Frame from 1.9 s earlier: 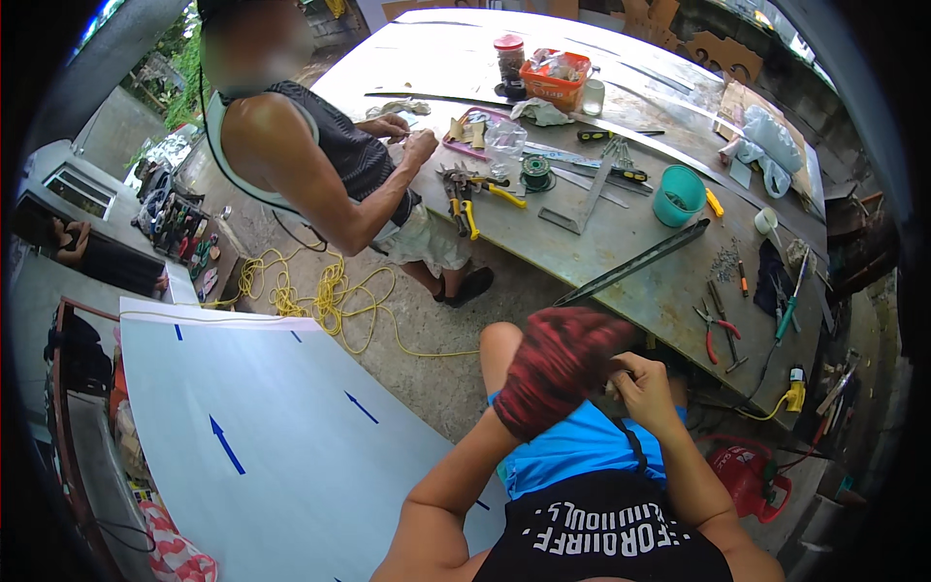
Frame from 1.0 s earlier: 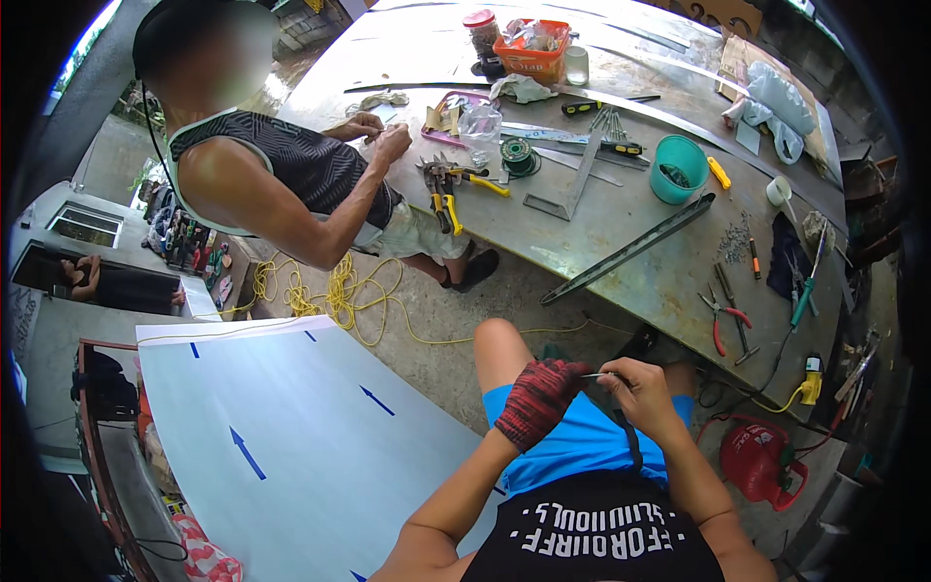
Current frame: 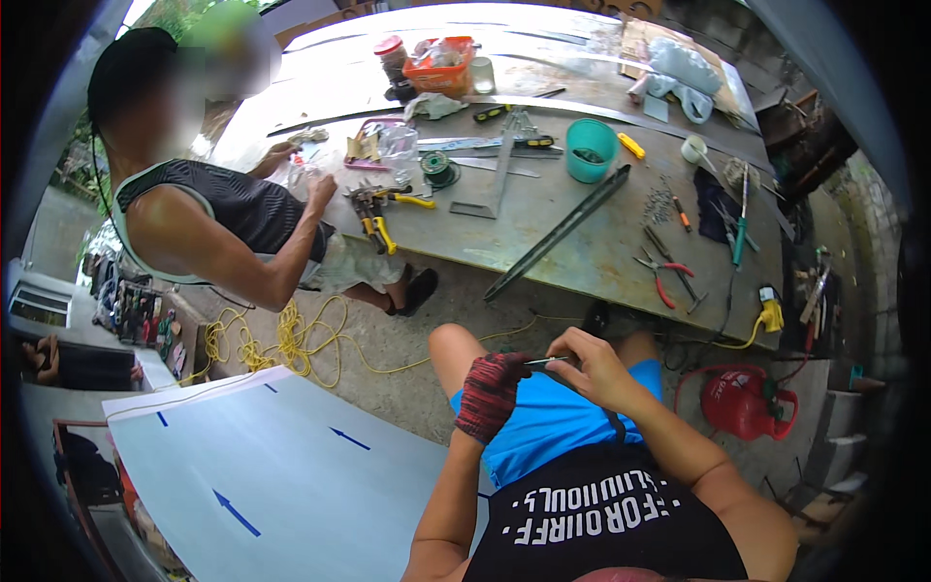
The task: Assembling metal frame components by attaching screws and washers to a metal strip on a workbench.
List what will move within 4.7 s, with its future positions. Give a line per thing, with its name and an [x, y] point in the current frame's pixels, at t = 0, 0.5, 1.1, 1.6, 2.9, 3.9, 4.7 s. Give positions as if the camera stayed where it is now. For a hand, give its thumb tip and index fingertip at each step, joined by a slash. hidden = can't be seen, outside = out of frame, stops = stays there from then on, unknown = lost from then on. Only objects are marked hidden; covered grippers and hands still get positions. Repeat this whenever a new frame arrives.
long silver screw with nut: [545, 361] [544, 370] [545, 366] [539, 366] [541, 356] [545, 313] [532, 315]
left hand: [516, 372]/[528, 359] [517, 379]/[526, 367] [516, 379]/[526, 363] [513, 379]/[522, 364] [515, 368]/[528, 356] [474, 304]/[470, 292] [510, 329]/[517, 317]
right hand: [555, 362]/[558, 355] [544, 377]/[552, 367] [543, 374]/[551, 359] [544, 372]/[550, 361] [555, 360]/[554, 349] [566, 321]/[567, 311] [546, 318]/[544, 305]

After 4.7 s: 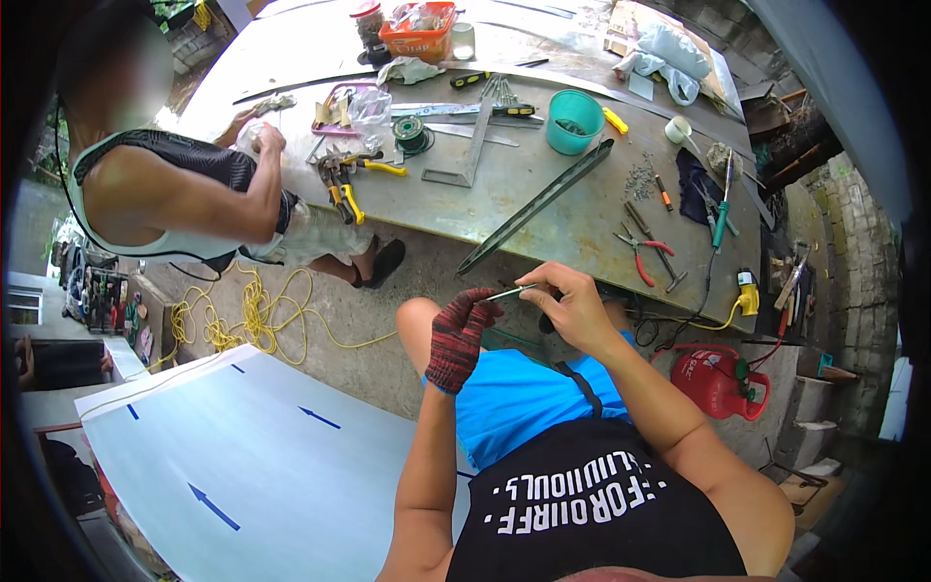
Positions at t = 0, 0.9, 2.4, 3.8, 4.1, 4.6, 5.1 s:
long silver screw with nut: [511, 292] [562, 149] [538, 265] [563, 172] [568, 165] [573, 170] [558, 181]
left hand: [487, 307]/[494, 293] [533, 148]/[538, 139] [516, 273]/[525, 261] [544, 210]/[557, 170] [573, 224]/[591, 177] [535, 201]/[549, 156] [528, 185]/[533, 156]
right hand: [526, 295]/[524, 282] [575, 150]/[576, 157] [552, 264]/[557, 268] [577, 188]/[586, 178] [587, 187]/[595, 177] [583, 185]/[592, 174] [575, 190]/[581, 179]

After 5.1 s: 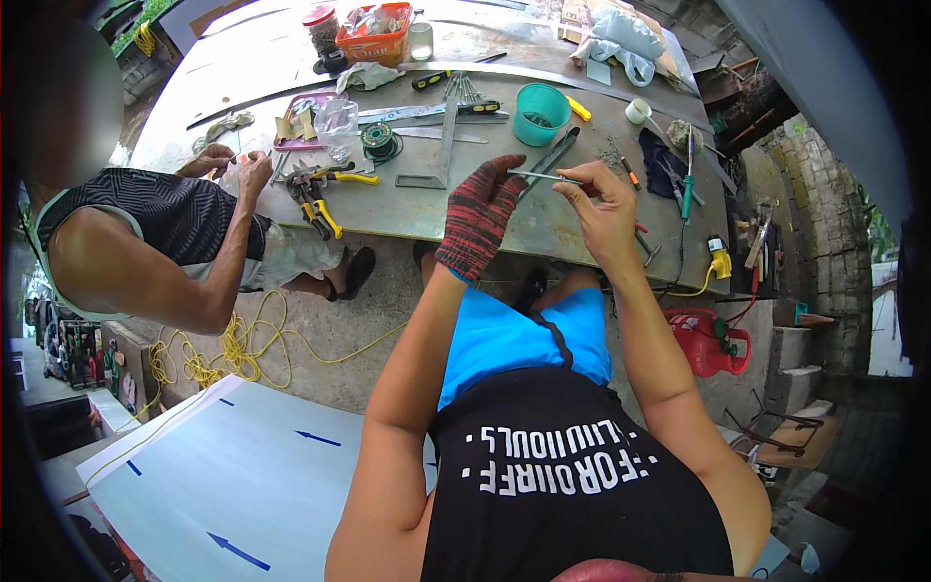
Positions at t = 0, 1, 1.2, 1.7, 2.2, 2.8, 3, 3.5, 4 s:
long silver screw with nut: [541, 176] [533, 246] [528, 251] [542, 261] [526, 267] [533, 272] stops
left hand: [511, 183]/[513, 154] [511, 253]/[517, 238] [508, 260]/[513, 245] [513, 272]/[517, 256] [508, 276]/[512, 263] [507, 279]/[510, 267] stops
right hand: [560, 184]/[564, 173] [541, 253]/[545, 245] [541, 261]/[547, 251] [546, 263]/[551, 266] [543, 268]/[547, 270] [538, 274]/[542, 272] stops

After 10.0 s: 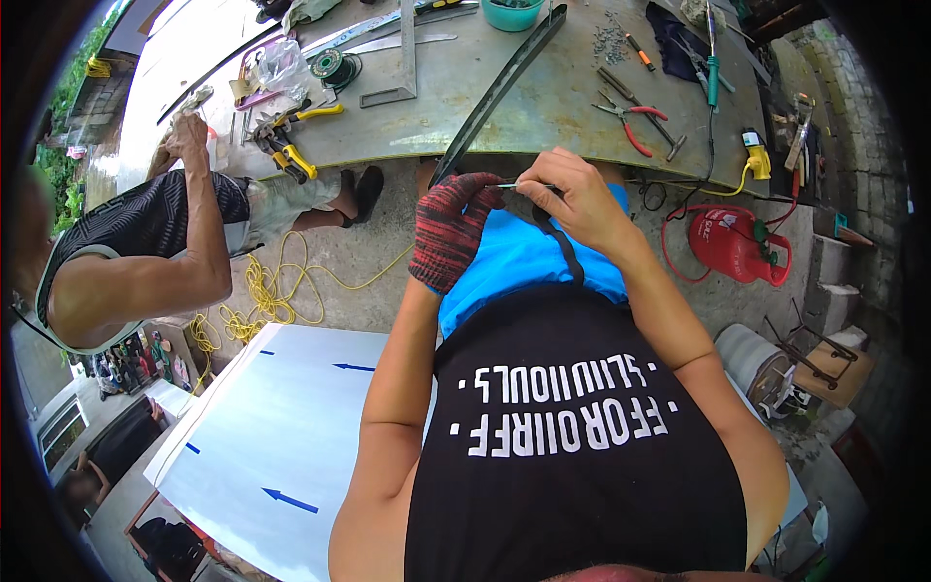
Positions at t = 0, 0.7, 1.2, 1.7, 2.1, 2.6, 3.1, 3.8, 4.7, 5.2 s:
right hand: [522, 203]/[529, 182] [523, 201]/[529, 181] [519, 197]/[528, 182] [520, 201]/[530, 184] [519, 192]/[528, 182] [517, 196]/[526, 179] [517, 200]/[527, 182] [530, 177]/[516, 165] [515, 199]/[522, 182] [507, 198]/[518, 184]

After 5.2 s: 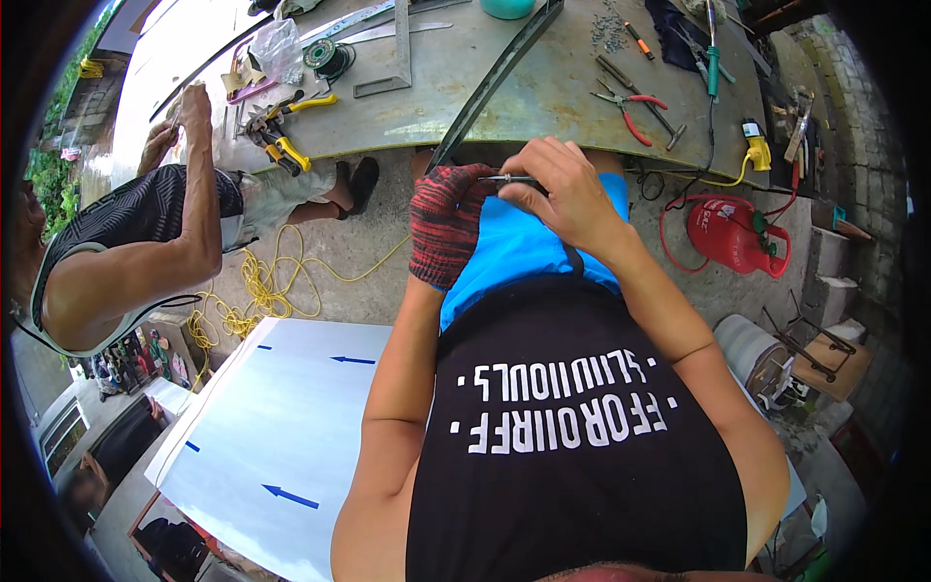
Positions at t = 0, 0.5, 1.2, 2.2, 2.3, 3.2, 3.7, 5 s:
long silver screw with nut: [508, 179] [509, 179] [496, 183] [546, 138] [543, 138] [486, 149] [473, 140] [448, 139]
left hand: [486, 187]/[490, 173] [486, 191]/[488, 175] [483, 193]/[486, 177] [442, 170]/[418, 155] [444, 167]/[427, 153] [460, 171]/[442, 156] [455, 166]/[445, 153] [446, 156]/[426, 136]
right hand: [507, 187]/[517, 174] [506, 190]/[517, 176] [508, 195]/[513, 183] [546, 153]/[541, 145] [543, 150]/[541, 140] [500, 154]/[497, 144] [486, 148]/[483, 137] [458, 146]/[461, 141]

